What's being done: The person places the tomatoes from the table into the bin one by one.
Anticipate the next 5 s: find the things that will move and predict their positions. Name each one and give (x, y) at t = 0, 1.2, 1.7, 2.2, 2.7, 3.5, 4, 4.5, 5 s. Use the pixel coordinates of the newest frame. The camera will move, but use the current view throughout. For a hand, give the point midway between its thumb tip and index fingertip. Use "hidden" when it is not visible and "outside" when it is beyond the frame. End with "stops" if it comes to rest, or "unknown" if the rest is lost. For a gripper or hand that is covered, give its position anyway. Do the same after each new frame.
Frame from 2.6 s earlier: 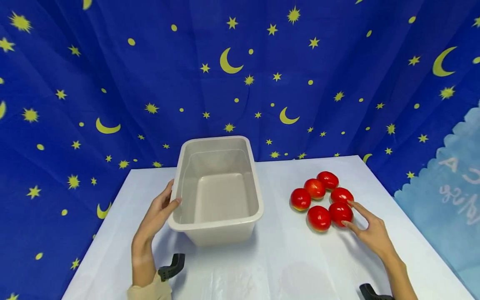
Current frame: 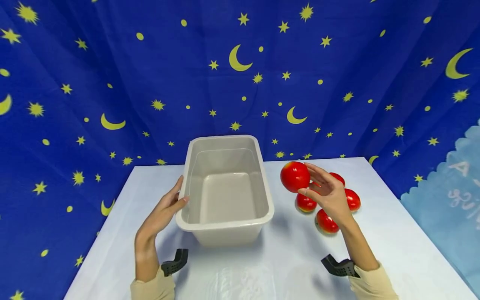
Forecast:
red tomato: (295, 177) (247, 178) (238, 202) stops
right hand: (302, 178) (252, 178) (258, 177) (290, 177) (323, 185) (337, 206) (334, 214) (329, 218) (328, 218)

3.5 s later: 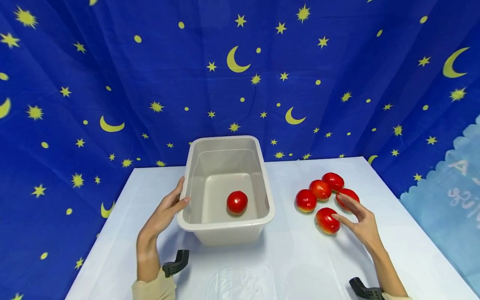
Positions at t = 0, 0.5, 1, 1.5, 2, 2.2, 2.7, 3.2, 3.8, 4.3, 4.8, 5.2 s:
red tomato with yellow top: (327, 221) (327, 221) (328, 222) (326, 221) (323, 214) (320, 207) (304, 190) (288, 177) (269, 172) (255, 173) (250, 175) (248, 184)
right hand: (336, 206) (333, 214) (328, 218) (327, 218) (326, 211) (323, 205) (308, 186) (293, 174) (273, 168) (259, 169) (254, 171) (253, 171)

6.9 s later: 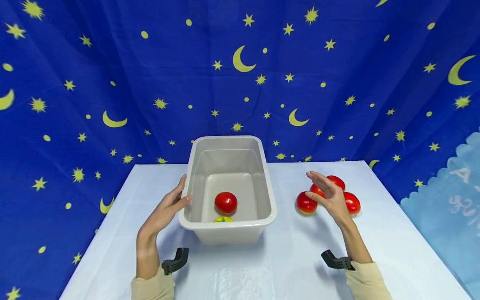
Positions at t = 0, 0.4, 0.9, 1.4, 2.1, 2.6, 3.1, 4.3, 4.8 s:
red tomato with yellow top: (306, 203) (306, 203) (306, 203) (306, 204) (304, 204) (303, 195) (302, 181) (271, 171) (260, 173)
right hand: (307, 183) (307, 190) (303, 197) (302, 203) (300, 203) (299, 193) (301, 177) (271, 168) (259, 170)

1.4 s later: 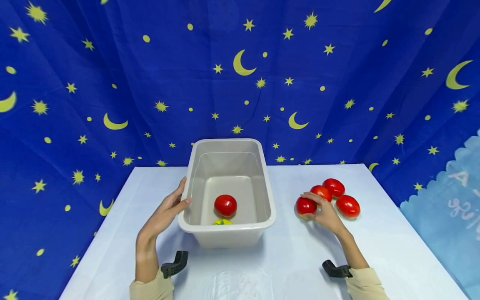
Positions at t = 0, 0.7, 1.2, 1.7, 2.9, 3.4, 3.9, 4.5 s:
red tomato with yellow top: (306, 206) (304, 206) (303, 197) (302, 183) (271, 173) (260, 175) (251, 181) (247, 183)
right hand: (302, 206) (300, 206) (299, 195) (301, 180) (271, 171) (259, 173) (250, 180) (246, 183)

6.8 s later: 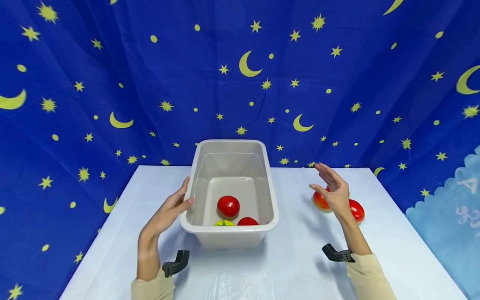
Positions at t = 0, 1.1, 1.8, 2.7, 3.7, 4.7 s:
orange-red tomato with yellow top: (322, 201) (322, 201) (324, 199) (319, 196) (299, 185) (288, 170)
right hand: (314, 175) (323, 190) (319, 198) (316, 193) (296, 182) (287, 168)

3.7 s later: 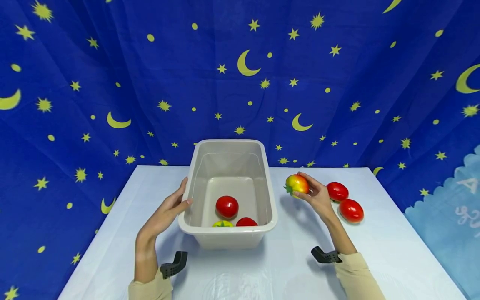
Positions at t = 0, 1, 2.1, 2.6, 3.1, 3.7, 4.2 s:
orange-red tomato with yellow top: (297, 186) (286, 171) (259, 168) (254, 171) (239, 185) stops
right hand: (295, 182) (286, 168) (259, 166) (255, 168) (258, 168) (273, 164) (284, 163)

